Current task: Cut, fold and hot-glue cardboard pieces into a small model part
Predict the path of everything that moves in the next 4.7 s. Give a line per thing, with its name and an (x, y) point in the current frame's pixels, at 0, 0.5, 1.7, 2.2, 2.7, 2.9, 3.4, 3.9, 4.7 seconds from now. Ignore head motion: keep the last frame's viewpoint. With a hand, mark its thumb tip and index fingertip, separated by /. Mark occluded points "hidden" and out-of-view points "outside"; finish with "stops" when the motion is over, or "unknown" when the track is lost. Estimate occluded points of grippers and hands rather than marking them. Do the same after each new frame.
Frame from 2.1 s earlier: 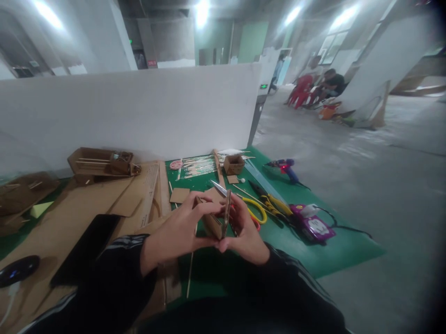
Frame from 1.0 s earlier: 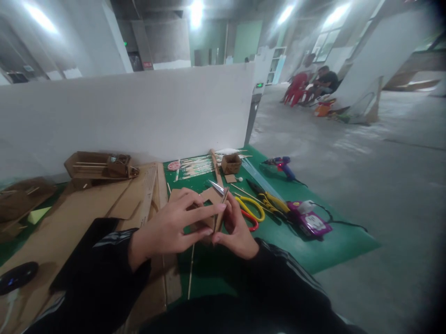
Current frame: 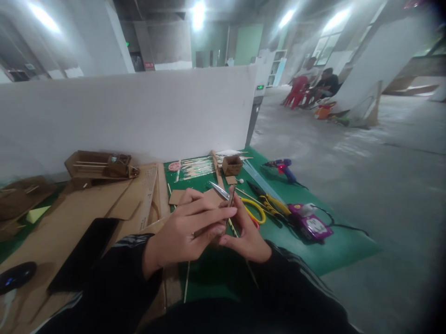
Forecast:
folded cardboard model part: (222, 223) (224, 223) (219, 223) (211, 219) (203, 227) (203, 228) (217, 232) (225, 233) (208, 233)
left hand: (220, 227)/(235, 212) (222, 224)/(237, 213) (217, 222)/(233, 211) (187, 228)/(194, 217) (186, 238)/(189, 230) (187, 239)/(187, 232) (187, 239)/(187, 233) (196, 243)/(197, 235) (177, 241)/(176, 236)
right hand: (218, 241)/(230, 191) (222, 242)/(231, 194) (211, 250)/(227, 197) (226, 249)/(213, 197) (221, 253)/(200, 212) (220, 256)/(199, 215) (240, 254)/(233, 216) (245, 248)/(240, 222) (227, 251)/(224, 218)

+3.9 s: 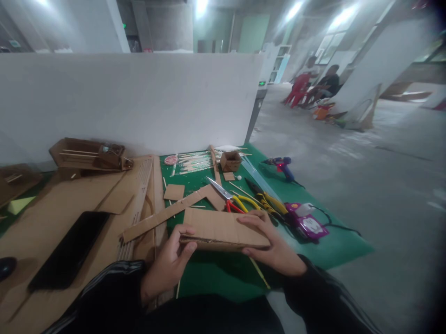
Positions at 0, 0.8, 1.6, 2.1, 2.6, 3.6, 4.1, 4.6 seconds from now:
folded cardboard model part: (222, 231) (204, 230) (220, 229) stops
left hand: (191, 240)/(192, 233) (171, 238)/(170, 233) (191, 237)/(190, 229) (191, 241)/(191, 232) (191, 226)/(196, 227) (195, 242)/(200, 230) (195, 241)/(197, 230) (195, 240)/(196, 233)
right hand: (242, 247)/(238, 220) (223, 250)/(221, 215) (244, 242)/(239, 216) (243, 242)/(238, 220) (245, 243)/(238, 229) (241, 248)/(238, 228) (241, 247)/(238, 225) (241, 247)/(237, 223)

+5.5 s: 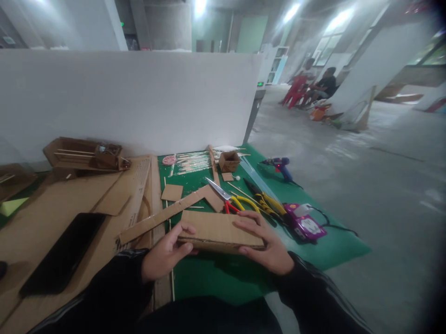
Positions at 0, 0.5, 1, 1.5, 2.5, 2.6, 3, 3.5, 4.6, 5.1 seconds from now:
left hand: (193, 242)/(195, 235) (185, 226)/(192, 230) (189, 222)/(195, 218) (187, 215)/(194, 216) (188, 215)/(196, 219) stops

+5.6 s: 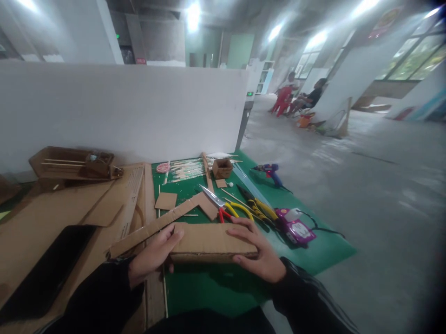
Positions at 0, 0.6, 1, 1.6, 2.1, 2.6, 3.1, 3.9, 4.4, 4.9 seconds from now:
folded cardboard model part: (212, 242) (212, 249) (210, 261) (199, 255) (202, 257) (203, 256) (201, 258) (202, 259) stops
left hand: (185, 230)/(188, 227) (202, 252)/(209, 245) (202, 266)/(216, 251) (189, 267)/(199, 246) (193, 261)/(196, 251) (194, 265)/(197, 248) (195, 274)/(202, 258) (194, 272)/(199, 255) (193, 265)/(198, 252) (188, 269)/(198, 249)
right hand: (234, 257)/(229, 234) (234, 259)/(229, 235) (230, 257)/(232, 217) (211, 228)/(212, 207) (238, 190)/(222, 192) (245, 190)/(224, 184) (242, 191)/(215, 199) (230, 217)/(215, 197) (226, 218)/(220, 211) (229, 245)/(216, 229)

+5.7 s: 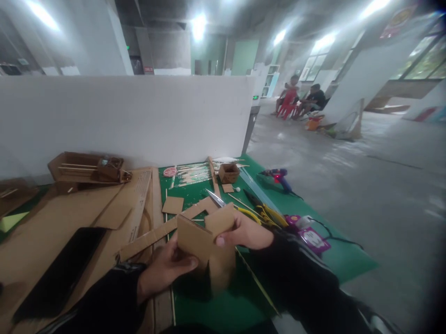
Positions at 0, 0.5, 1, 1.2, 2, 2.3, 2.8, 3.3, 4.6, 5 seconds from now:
folded cardboard model part: (208, 243) (209, 243) (215, 246) (214, 245) (206, 252) (206, 253) stops
left hand: (196, 257)/(196, 233) (194, 251)/(206, 219) (191, 246)/(220, 232) (189, 245)/(219, 229) (183, 250)/(213, 241) (183, 252)/(212, 243) (185, 248)/(212, 242) (186, 250)/(214, 244) (184, 249)/(213, 245) (182, 253)/(213, 247)
right hand: (218, 245)/(206, 230) (214, 253)/(205, 243) (218, 256)/(206, 245) (218, 257)/(209, 246) (211, 261)/(209, 251) (210, 263)/(210, 252) (211, 262)/(205, 251) (211, 265)/(205, 252) (215, 275)/(192, 253) (208, 276)/(192, 265)

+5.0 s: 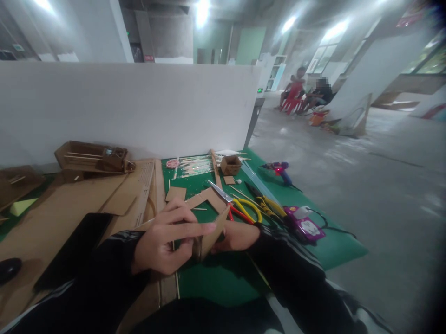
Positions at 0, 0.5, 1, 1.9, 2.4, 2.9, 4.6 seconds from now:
folded cardboard model part: (209, 238) (208, 239) (207, 239) (204, 238) (205, 238) (205, 238) (197, 235)
left hand: (189, 233)/(219, 227) (187, 234)/(216, 229) (186, 235)/(216, 232) (183, 236)/(214, 232) (186, 240)/(212, 234) (187, 239)/(212, 234) (188, 240)/(209, 237)
right hand: (211, 257)/(196, 247) (210, 258)/(196, 246) (206, 259)/(201, 256) (202, 258)/(201, 255) (202, 260)/(194, 252) (202, 259)/(194, 251) (277, 169)/(279, 168)

